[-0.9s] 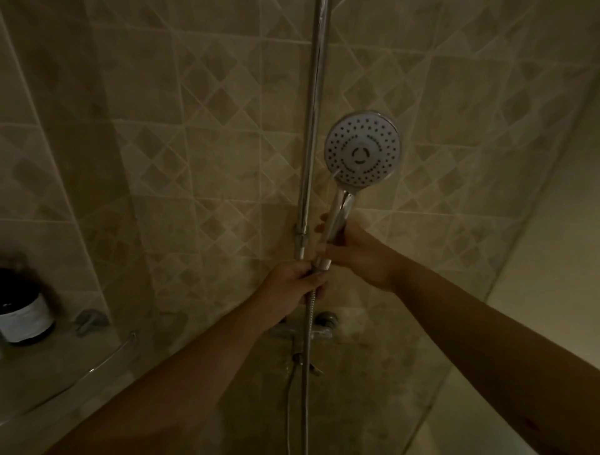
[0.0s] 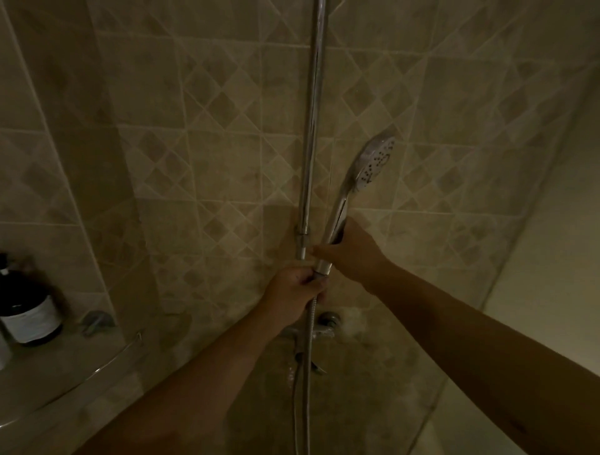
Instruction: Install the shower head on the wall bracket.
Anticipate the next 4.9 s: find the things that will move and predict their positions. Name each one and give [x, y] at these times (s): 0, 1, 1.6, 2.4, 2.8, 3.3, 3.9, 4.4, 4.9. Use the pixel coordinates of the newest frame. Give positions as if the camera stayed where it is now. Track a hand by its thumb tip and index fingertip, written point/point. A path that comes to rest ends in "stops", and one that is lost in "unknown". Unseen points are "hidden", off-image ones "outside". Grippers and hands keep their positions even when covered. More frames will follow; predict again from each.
chrome handheld shower head: [360, 180] [332, 182] [334, 178] [321, 166] [347, 164] [367, 87] outside outside outside
flexible metal shower hose: [307, 355] [308, 356] [306, 358] [307, 349] [304, 344] [336, 282] [356, 145] [371, 69] [370, 57]
left hand: [324, 279]/[326, 292] [319, 282]/[325, 291] [317, 284]/[325, 288] [320, 271]/[323, 286] [322, 257]/[325, 264] [340, 199]/[337, 210] [365, 41]/[371, 28] outside outside
right hand: [307, 248]/[322, 231] [301, 247]/[315, 229] [300, 249]/[306, 232] [305, 233]/[311, 233] [305, 238]/[319, 225] [329, 183]/[345, 165] [356, 9]/outside outside outside

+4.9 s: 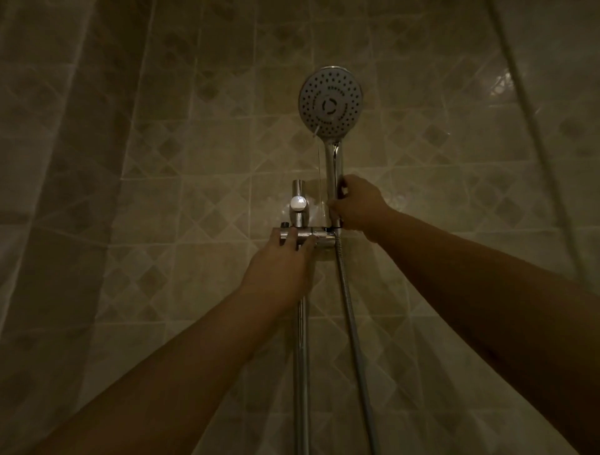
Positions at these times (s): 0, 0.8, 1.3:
chrome handheld shower head: [332, 127] [343, 134] [335, 139]
flexible metal shower hose: [352, 328] [338, 340] [344, 354]
right hand: [329, 204]/[333, 192] [324, 208]/[326, 201] [322, 218]/[327, 207]

